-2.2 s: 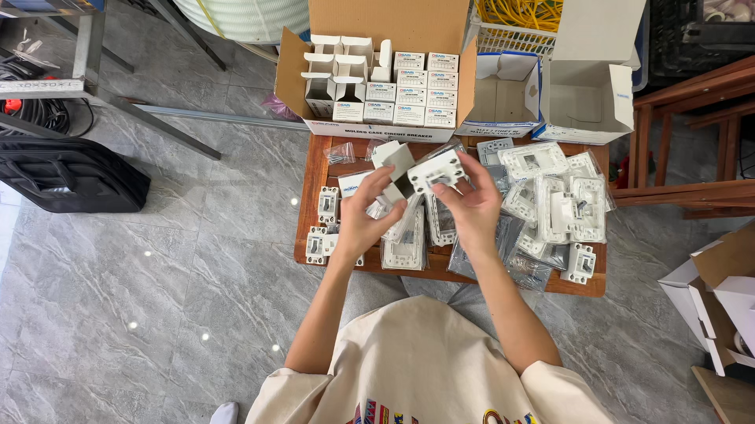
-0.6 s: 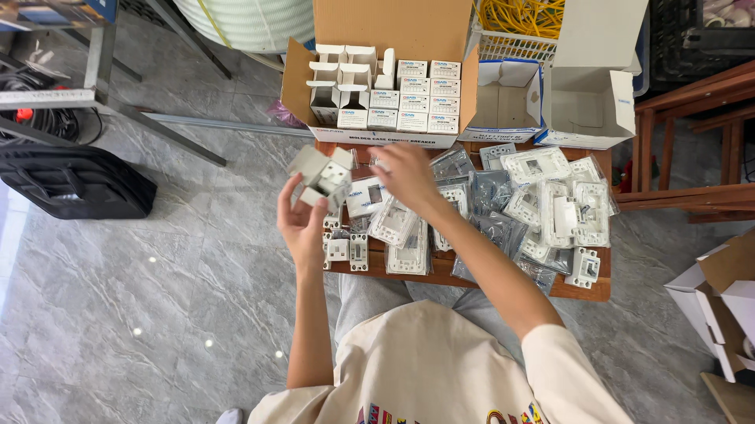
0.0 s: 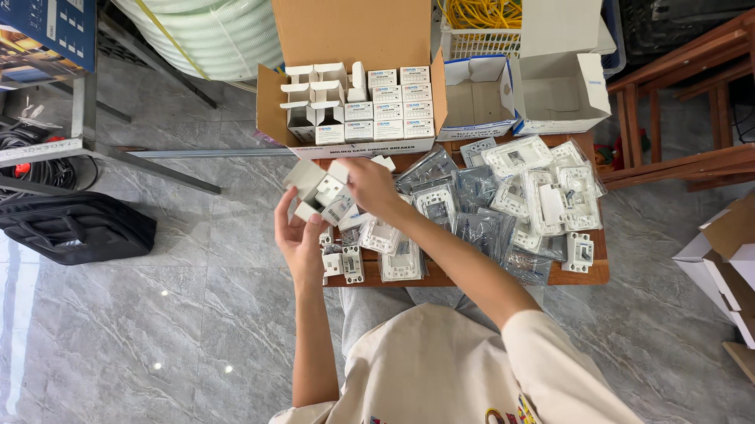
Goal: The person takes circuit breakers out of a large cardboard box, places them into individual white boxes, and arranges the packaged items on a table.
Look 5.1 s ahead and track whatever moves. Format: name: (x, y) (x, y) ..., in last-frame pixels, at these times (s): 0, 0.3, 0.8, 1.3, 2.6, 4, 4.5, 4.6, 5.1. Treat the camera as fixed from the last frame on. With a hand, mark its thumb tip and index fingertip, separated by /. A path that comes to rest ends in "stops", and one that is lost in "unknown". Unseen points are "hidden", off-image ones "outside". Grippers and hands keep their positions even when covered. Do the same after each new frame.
small white product box: (319, 194) (372, 179) (423, 183) (426, 193) (422, 200) (424, 213) (416, 215) stops
white circuit breaker: (329, 192) (381, 177) (436, 188) hidden (431, 203) hidden hidden hidden hidden
small clear bag of screws: (385, 169) (418, 164) (480, 168) (445, 203) hidden hidden hidden hidden hidden
left hand: (316, 217)/(292, 192) (366, 196)/(348, 169) (415, 204)/(404, 167) (429, 218)/(418, 182) (413, 218)/(402, 180) (419, 212)/(417, 195) (406, 209)/(399, 179) (408, 208)/(407, 186) (411, 207)/(411, 191)
right hand: (348, 179)/(332, 160) (417, 171)/(414, 152) (475, 174)/(477, 161) (444, 201)/(442, 191) (431, 226)/(433, 189) (440, 180)/(430, 171) (429, 199)/(420, 188) stops

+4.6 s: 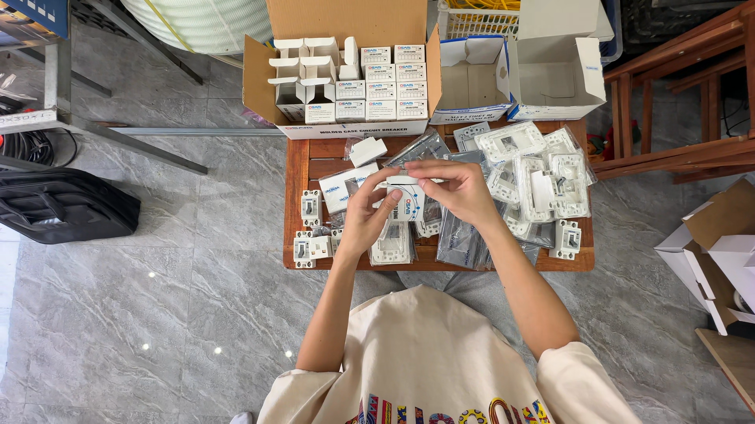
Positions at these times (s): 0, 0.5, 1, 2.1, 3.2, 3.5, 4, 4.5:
left hand: (396, 191)/(396, 168) (399, 190)/(400, 173) (385, 183)/(396, 177) (394, 188)/(400, 174) (399, 184)/(410, 175) stops
right hand: (418, 184)/(410, 173) (415, 183)/(411, 172) (412, 183)/(406, 176) (406, 185)/(404, 175) (427, 176)/(421, 172) (424, 187)/(420, 182) (429, 179)/(423, 177) (415, 200)/(418, 171)

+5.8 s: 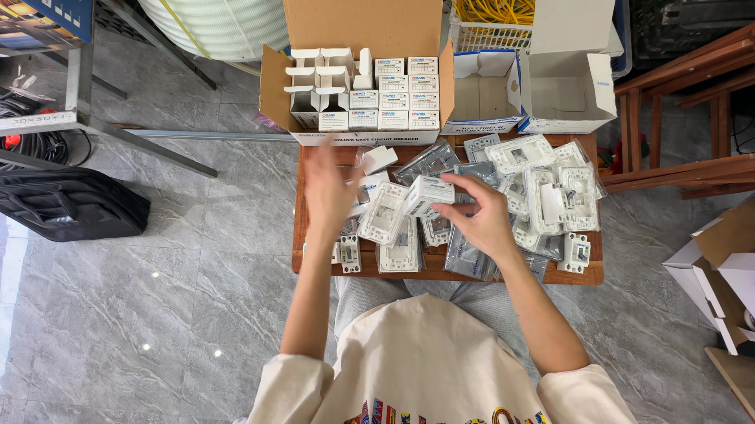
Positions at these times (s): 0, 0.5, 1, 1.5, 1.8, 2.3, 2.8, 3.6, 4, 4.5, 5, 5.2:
small white product box: (428, 196) (430, 192) (439, 191) (442, 171) (403, 76) (360, 49) (366, 55) (364, 52) (354, 58) (360, 67) (364, 73) (364, 73)
small white product box: (363, 69) (363, 69) (372, 61) (349, 39) (305, 85) (277, 119) (269, 109) (275, 112) (272, 112) (270, 113) (265, 118) (273, 129)
left hand: (368, 160)/(332, 133) (346, 106)/(337, 102) (375, 64)/(361, 77) (341, 38)/(331, 39) (303, 97)/(294, 107) (281, 130)/(278, 136) (271, 118)/(266, 119) (309, 123)/(285, 113) (308, 119)/(292, 109) (306, 120)/(290, 110) (301, 123)/(282, 115) (318, 138)/(285, 125)
right hand: (436, 209)/(443, 178) (439, 209)/(449, 176) (447, 206)/(459, 181) (452, 190)/(463, 161) (411, 90)/(413, 57) (365, 62)/(357, 35) (372, 59)/(365, 30) (367, 53)/(358, 22) (361, 59)/(345, 36) (365, 74)/(347, 55) (356, 79)/(353, 51) (341, 150)/(336, 110)

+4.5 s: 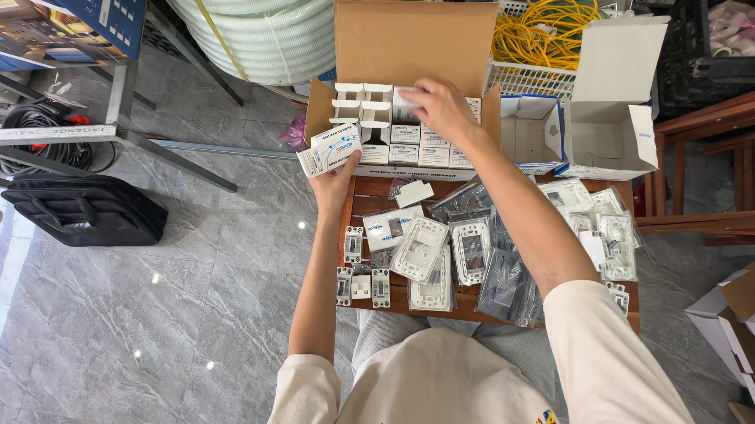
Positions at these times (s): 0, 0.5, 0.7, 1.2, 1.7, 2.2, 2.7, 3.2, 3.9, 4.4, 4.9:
small white product box: (330, 150) (328, 156) (338, 169) (450, 203) (447, 215) (452, 214) (445, 219) (453, 228) (432, 199) (427, 194) (455, 191)
left hand: (356, 153)/(338, 141) (353, 158)/(332, 148) (370, 174)/(337, 159) (473, 251)/(432, 191) (441, 225)/(434, 206) (438, 223)/(451, 223) (439, 226)/(432, 213) (431, 229)/(447, 234) (442, 224)/(410, 176) (433, 211)/(392, 173) (411, 212)/(406, 187)
right hand: (413, 111)/(399, 92) (409, 117)/(409, 90) (391, 186)/(392, 149) (427, 223)/(451, 184) (455, 230)/(458, 199) (446, 232)/(457, 196) (470, 222)/(462, 202) (471, 223)/(454, 206) (469, 210)/(460, 193) (470, 215)/(478, 196) (450, 206)/(464, 202)

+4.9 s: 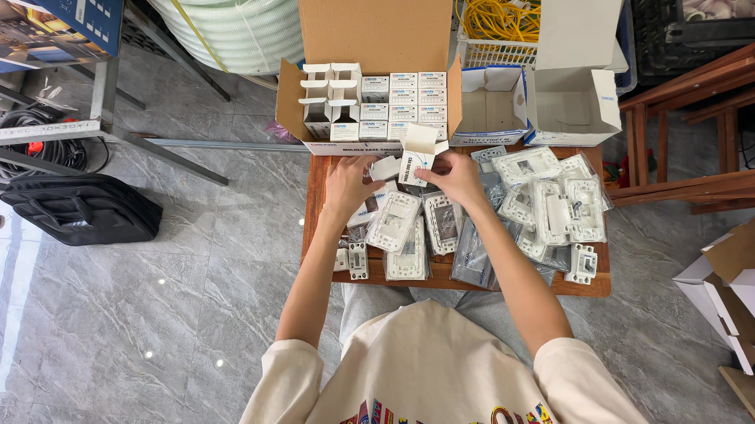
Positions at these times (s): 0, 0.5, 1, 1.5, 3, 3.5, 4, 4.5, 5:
small white product box: (418, 159) (411, 161) (395, 153) (395, 153) (395, 153) (395, 153) (395, 153) (395, 153) (396, 164)
white circuit breaker: (385, 168) (363, 161) (400, 183) (399, 178) (395, 185) (392, 190) (392, 184) (390, 185) (430, 165)
left hand: (381, 185)/(374, 160) (360, 178)/(348, 158) (394, 200)/(386, 181) (402, 200)/(377, 171) (404, 194)/(390, 176) (398, 188)/(389, 173) (377, 183)/(379, 160) (384, 192)/(368, 162) (401, 183)/(364, 159)
right hand: (413, 174)/(429, 170) (412, 177)/(420, 162) (414, 204)/(426, 152) (403, 201)/(402, 167) (386, 202)/(407, 191) (382, 207)/(407, 193) (383, 207)/(409, 172) (384, 208)/(406, 172) (425, 182)/(437, 158)

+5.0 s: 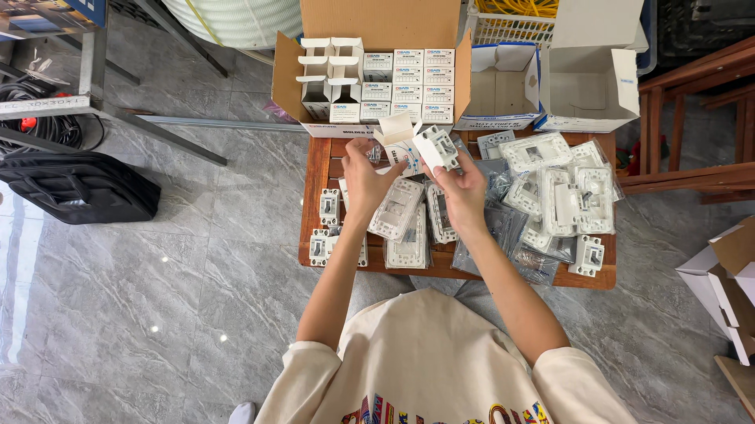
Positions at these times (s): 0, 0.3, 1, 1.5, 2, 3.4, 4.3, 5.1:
small white product box: (401, 148) (401, 146) (397, 182) (398, 183) (400, 178) (359, 176) (382, 166) (385, 166)
white circuit breaker: (436, 151) (432, 146) (420, 162) (411, 169) (401, 174) (366, 178) (387, 170) hidden
small clear bag of screws: (374, 153) (374, 153) (374, 153) (374, 153) (374, 153) (390, 143) (393, 172) hidden
left hand: (405, 168)/(367, 142) (404, 168)/(374, 146) (398, 200)/(375, 165) (401, 199)/(377, 155) (402, 194)/(376, 156) (367, 192)/(339, 165) (384, 185)/(362, 145) (390, 186)/(367, 145)
right hand: (431, 169)/(444, 144) (442, 161)/(455, 137) (432, 161)/(433, 139) (420, 174)/(419, 155) (410, 188)/(407, 174) (392, 146)/(396, 138) (398, 172)/(399, 166) (385, 173)/(379, 164)

